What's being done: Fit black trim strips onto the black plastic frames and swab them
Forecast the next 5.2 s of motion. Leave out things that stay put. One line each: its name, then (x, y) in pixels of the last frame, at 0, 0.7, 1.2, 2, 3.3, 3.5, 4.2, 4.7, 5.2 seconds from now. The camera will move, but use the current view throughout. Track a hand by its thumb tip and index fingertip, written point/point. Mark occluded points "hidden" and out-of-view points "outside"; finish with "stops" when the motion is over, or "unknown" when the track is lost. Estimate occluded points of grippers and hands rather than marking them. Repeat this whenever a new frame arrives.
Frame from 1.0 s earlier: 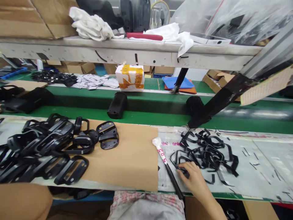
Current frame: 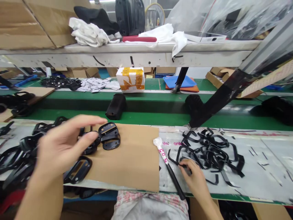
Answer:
black oval slotted plastic frame: (111, 144) (119, 143) (137, 148) (148, 156) (158, 176) (157, 172) (153, 168) (143, 149) (146, 148)
black U-shaped trim strip: (183, 165) (159, 149) (150, 153) (141, 157) (146, 169) (143, 169) (144, 161) (137, 145) (140, 146)
left hand: (103, 132)/(105, 127) (115, 140)/(115, 138) (136, 146)/(136, 147) (139, 151)/(140, 150) (145, 158)/(144, 169) (144, 155)/(146, 167) (148, 172)/(146, 176) (135, 147)/(134, 152) (138, 148)/(138, 148)
right hand: (180, 164)/(180, 165) (159, 161)/(160, 160) (155, 160)/(153, 159) (151, 172)/(142, 167) (155, 182)/(152, 157) (155, 177)/(152, 155) (144, 180)/(143, 153) (163, 169)/(160, 162) (173, 167)/(170, 156)

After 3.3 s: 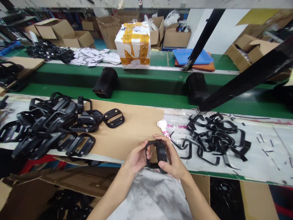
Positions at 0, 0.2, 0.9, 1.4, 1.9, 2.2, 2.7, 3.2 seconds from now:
black oval slotted plastic frame: (162, 156) (161, 153) (156, 148) (146, 130) (149, 129) (151, 130) stops
black U-shaped trim strip: (149, 150) (147, 149) (147, 142) (139, 126) (142, 127) (145, 126) stops
hammer with white-wrapped head and black handle: (169, 139) (169, 139) (169, 139) (169, 139) (172, 143) (173, 142) (177, 133) hidden
left hand: (148, 139)/(147, 149) (147, 136)/(149, 147) (150, 151)/(148, 155) (138, 127)/(136, 133) (141, 129)/(140, 129) (142, 128)/(143, 122) (143, 128)/(144, 119) (143, 128)/(144, 119)
right hand: (158, 162)/(156, 138) (159, 158)/(156, 137) (146, 158)/(147, 135) (165, 149)/(163, 143) (175, 148)/(173, 138) (174, 143)/(173, 137) (180, 138)/(178, 131) unknown

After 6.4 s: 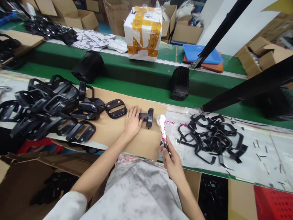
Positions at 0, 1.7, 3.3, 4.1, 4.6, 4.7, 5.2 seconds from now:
black oval slotted plastic frame: (150, 118) (156, 120) hidden (157, 129) (159, 128) (159, 127) (157, 130)
black U-shaped trim strip: (143, 116) (149, 119) hidden (148, 126) (154, 122) (154, 120) (152, 124)
hammer with white-wrapped head and black handle: hidden (175, 145) (169, 142) (169, 135) (168, 132) (167, 131) (168, 142)

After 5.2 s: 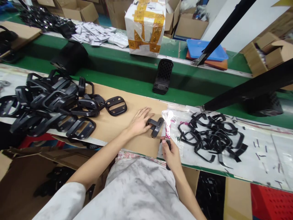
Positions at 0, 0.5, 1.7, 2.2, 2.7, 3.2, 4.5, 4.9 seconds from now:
black oval slotted plastic frame: (157, 128) (159, 123) (159, 122) (159, 123) (153, 121) hidden (161, 157) (165, 160)
black U-shaped trim strip: (152, 122) (153, 119) (153, 118) (152, 120) (146, 119) hidden (144, 144) (150, 147)
hammer with white-wrapped head and black handle: (168, 140) (171, 146) (174, 147) (158, 147) (168, 139) (167, 130) stops
left hand: (150, 124)/(154, 114) (148, 121)/(150, 110) (148, 121)/(150, 109) (148, 121)/(150, 109) (146, 117)/(149, 117) unknown
right hand: (163, 140)/(159, 139) (167, 146)/(165, 141) (173, 146)/(180, 137) (167, 147)/(174, 138) (168, 142)/(167, 132) (167, 142)/(164, 135) (161, 141)/(159, 133) (160, 141)/(156, 135)

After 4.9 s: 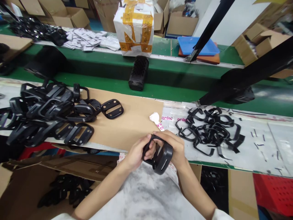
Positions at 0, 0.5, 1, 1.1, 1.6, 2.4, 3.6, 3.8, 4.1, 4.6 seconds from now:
black oval slotted plastic frame: (163, 158) (164, 161) (164, 156) (164, 156) (163, 157) (166, 146) (162, 153) (165, 156) (168, 152) (165, 149)
black U-shaped trim strip: (147, 146) (152, 143) (148, 146) (147, 146) (146, 147) (152, 134) (150, 136) (153, 138) (155, 137) (149, 139)
left hand: (151, 133)/(151, 147) (147, 135)/(149, 152) (149, 133)/(154, 148) (150, 134)/(154, 148) (149, 137)/(152, 149) (147, 140)/(149, 128) (150, 133)/(149, 149) (155, 136)/(153, 149) (157, 134)/(156, 146) (149, 134)/(151, 143)
right hand: (157, 139)/(152, 134) (154, 141)/(154, 138) (155, 137)/(154, 135) (157, 136)/(155, 132) (156, 137)/(153, 132) (164, 129)/(161, 128) (157, 135)/(156, 130) (158, 135)/(157, 133) (160, 133)/(161, 132) (160, 131)/(157, 125)

